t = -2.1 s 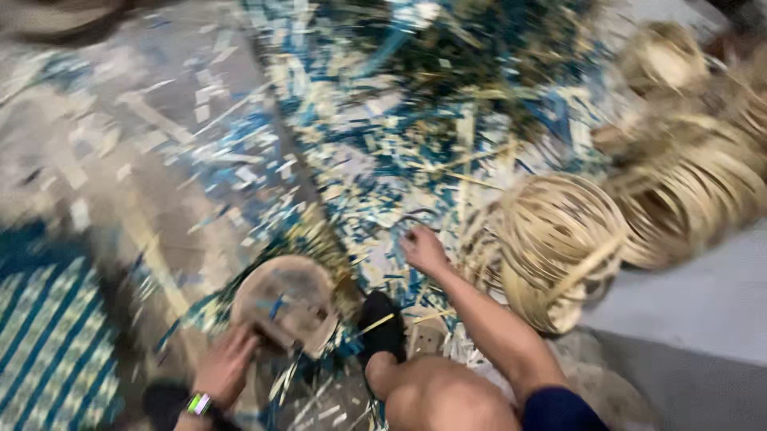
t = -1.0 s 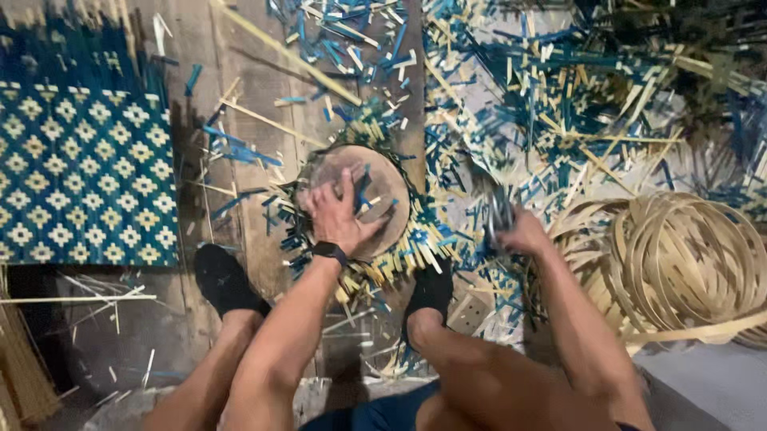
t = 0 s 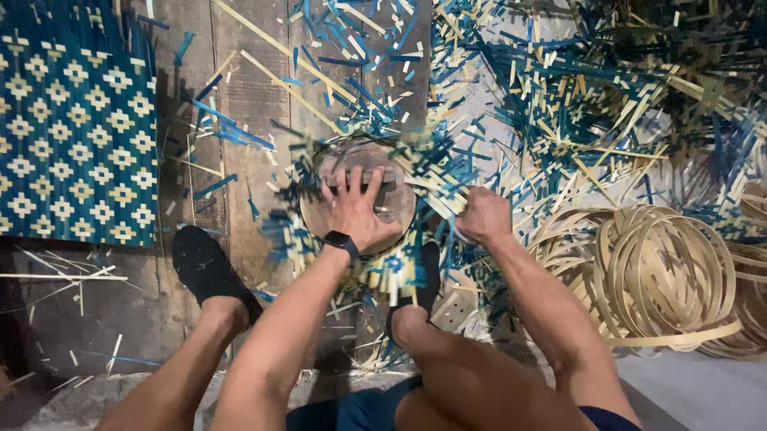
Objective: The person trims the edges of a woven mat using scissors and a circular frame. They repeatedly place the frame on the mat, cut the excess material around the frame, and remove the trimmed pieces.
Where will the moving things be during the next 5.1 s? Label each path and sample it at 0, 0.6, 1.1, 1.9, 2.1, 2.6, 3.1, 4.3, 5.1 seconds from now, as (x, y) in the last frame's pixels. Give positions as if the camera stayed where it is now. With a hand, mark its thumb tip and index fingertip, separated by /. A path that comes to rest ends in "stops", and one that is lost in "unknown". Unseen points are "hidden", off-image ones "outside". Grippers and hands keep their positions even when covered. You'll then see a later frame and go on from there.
metal scissors: (446, 199) (448, 190) (429, 170) (429, 170) (443, 184) (440, 174) (443, 173) (426, 171) (405, 167)
round wooden mold: (357, 195) (356, 200) (357, 203) (353, 201) (350, 202) (354, 206) (355, 203) (349, 209) (355, 207)
left hand: (397, 227)/(382, 170) (379, 243)/(391, 186) (399, 200)/(349, 174) (392, 230)/(365, 175) (381, 237)/(375, 182) (391, 226)/(349, 172) (378, 238)/(362, 175) (358, 225)/(378, 183) (392, 223)/(356, 173)
right hand: (456, 209)/(475, 201) (457, 196)/(466, 176) (451, 201)/(453, 183) (448, 186)/(455, 175) (451, 190)/(458, 176) (445, 185)/(465, 180) (451, 185)/(472, 179) (450, 185)/(458, 175) (436, 172)/(448, 163)

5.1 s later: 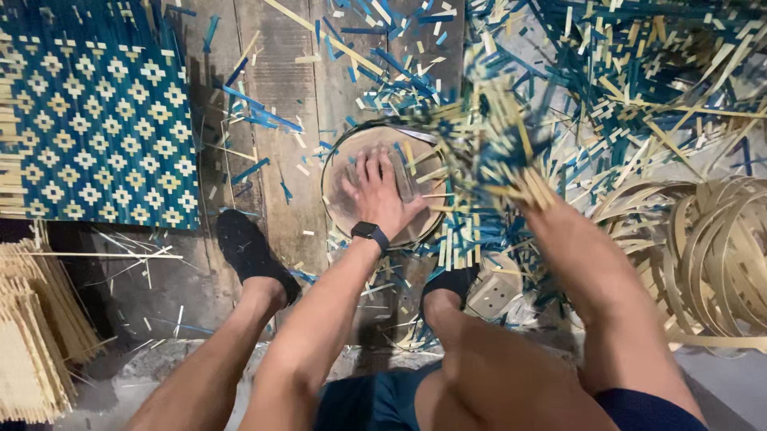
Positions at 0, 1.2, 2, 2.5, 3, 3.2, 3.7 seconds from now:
metal scissors: (441, 141) (440, 139) (566, 227) (595, 113) (534, 139) stops
round wooden mold: (383, 186) (385, 193) (385, 180) (393, 179) (396, 194) (392, 192) (402, 185)
round blue woven mat with bamboo rim: (383, 186) (385, 193) (385, 180) (393, 179) (398, 193) (394, 191) (402, 186)
left hand: (423, 202)/(385, 150) (398, 233)/(421, 191) (405, 180)/(366, 145) (387, 145)/(364, 120) (427, 138)/(411, 129) (413, 127)/(399, 116) (346, 171)/(335, 167)
right hand: (475, 146)/(489, 135) (462, 155)/(481, 138) (544, 236)/(567, 239) (576, 131)/(599, 133) (447, 193)/(452, 189) (446, 197)/(452, 197) (462, 193)/(468, 185)

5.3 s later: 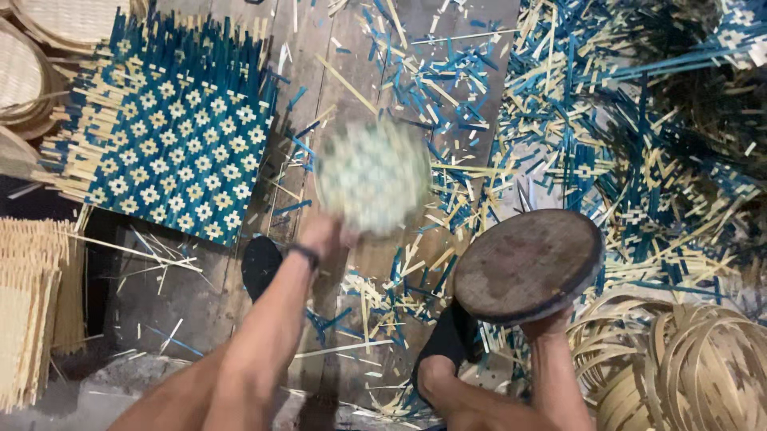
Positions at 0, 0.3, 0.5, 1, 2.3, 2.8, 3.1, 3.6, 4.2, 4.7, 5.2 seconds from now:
round wooden mold: (527, 266) (470, 263) (424, 243) (408, 230) hidden hidden hidden hidden hidden hidden hidden
round blue woven mat with bamboo rim: (373, 175) outside outside outside outside outside outside outside hidden hidden hidden
blue and cream woven mat: (180, 146) (180, 146) (180, 146) (176, 139) (414, 220) (412, 206) (429, 217) stops
thin bamboo hoop: hidden hidden hidden hidden hidden (765, 406) outside (548, 247) (463, 214) (464, 191) (459, 236)
left hand: (339, 221)/(340, 221) (402, 227)/(406, 239) (375, 227)/(375, 226) (237, 181)/(218, 158) (349, 231)/(332, 228) (356, 216)/(330, 191) (363, 205)/(322, 175) (384, 141)/(408, 184) (325, 160)/(356, 180) (335, 203)/(364, 210) (388, 233)/(373, 205)
right hand: (569, 286)/(538, 242) (511, 264)/(478, 240) (488, 254)/(459, 243) (463, 262)/(453, 265) (495, 265)/(500, 252) (734, 419)/outside outside outside/(747, 263) (633, 185)/(591, 219) (600, 203)/(569, 215) (566, 207)/(524, 230)

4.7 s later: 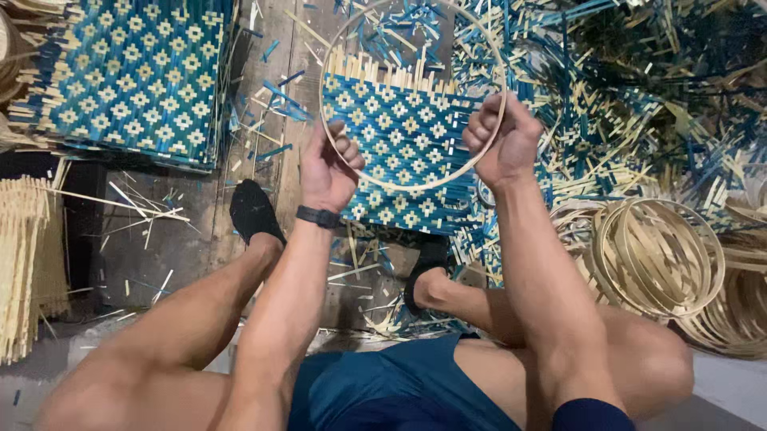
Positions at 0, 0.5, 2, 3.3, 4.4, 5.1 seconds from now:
blue and cream woven mat: (393, 150) (393, 150) (393, 150) (393, 150) (380, 159) (382, 177)
thin bamboo hoop: (413, 91) (414, 123) (375, 152) (372, 156) (381, 159) (382, 176)
left hand: (307, 118)/(333, 123) (357, 122)/(342, 99) (319, 165)/(312, 154) (318, 165)/(311, 161) (377, 106)/(367, 116) (374, 115)/(365, 126)
right hand: (513, 85)/(493, 100) (489, 82)/(462, 108) (430, 143)/(432, 140) (424, 143)/(427, 144) (399, 109)/(397, 109) (417, 117)/(415, 126)

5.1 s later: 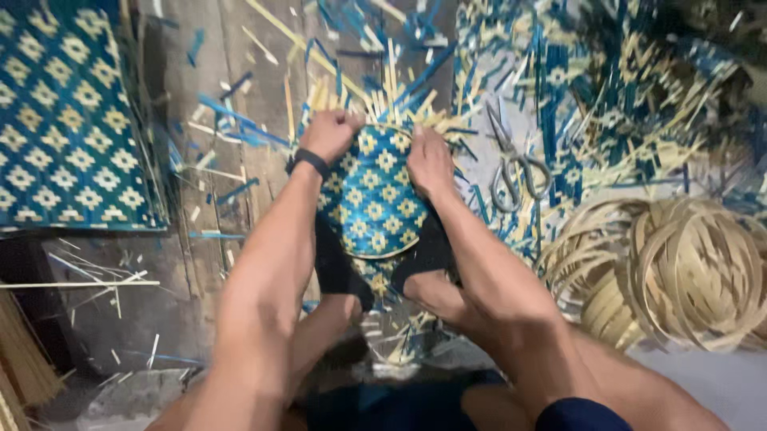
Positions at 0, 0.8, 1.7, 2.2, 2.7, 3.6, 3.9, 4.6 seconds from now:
metal scissors: (512, 162) (512, 162) (505, 164) (502, 223) (464, 236) (469, 176) (477, 176) (447, 159)
round wooden mold: hidden hidden (381, 175) (371, 177) (375, 179) (387, 187) (389, 189) (391, 193)
blue and cream woven mat: (381, 192) (375, 192) (391, 188) (373, 174) (368, 168) (385, 179) (386, 182) (389, 188)
left hand: (364, 114)/(354, 126) (310, 140)/(316, 155) (342, 226)/(364, 199) (390, 219)/(392, 149) (411, 187)/(348, 151) (421, 201)/(365, 155) (417, 212)/(374, 154) (402, 224)/(391, 154)
right hand: (419, 116)/(417, 122) (335, 115)/(350, 104) (507, 193)/(530, 172) (493, 236)/(512, 239) (462, 247)/(486, 231) (478, 189)/(497, 176) (482, 176)/(499, 167) (469, 172)/(480, 161)

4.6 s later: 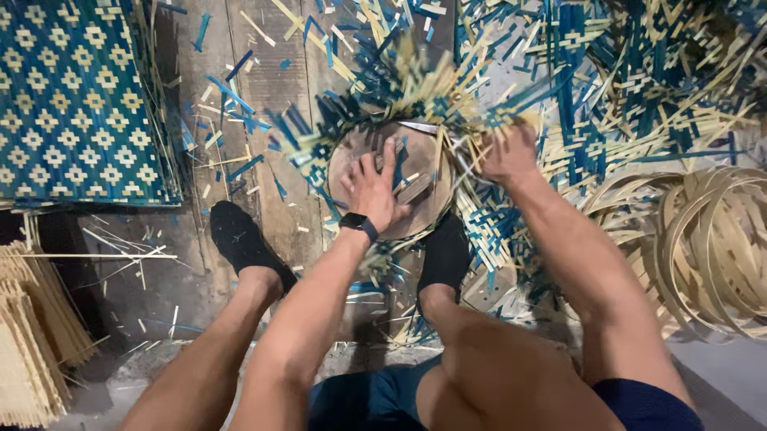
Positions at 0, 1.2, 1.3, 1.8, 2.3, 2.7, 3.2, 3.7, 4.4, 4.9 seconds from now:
metal scissors: (455, 138) (454, 143) (455, 145) (448, 148) (456, 142) (450, 142) (458, 147) (463, 147) (441, 140) (440, 148)
round wooden mold: (391, 180) (382, 182) (383, 183) (376, 196) stops
blue and cream woven mat: (391, 174) (382, 182) (383, 183) (376, 196) stops
left hand: (403, 211)/(389, 139) (403, 209)/(406, 161) (400, 215)/(411, 167) (396, 229)/(404, 172) (396, 225)/(399, 178) (381, 229)/(402, 186) (399, 223)/(387, 170) (401, 225)/(380, 158) (390, 237)/(395, 167) (408, 213)/(379, 154)
right hand: (477, 153)/(489, 140) (484, 167)/(497, 142) (474, 163)/(486, 138) (468, 147)/(479, 127) (473, 153)/(485, 134) (473, 153)/(480, 133) (476, 158)/(487, 138) (479, 157)/(487, 134) (459, 153)/(465, 130) (458, 156)/(468, 138)

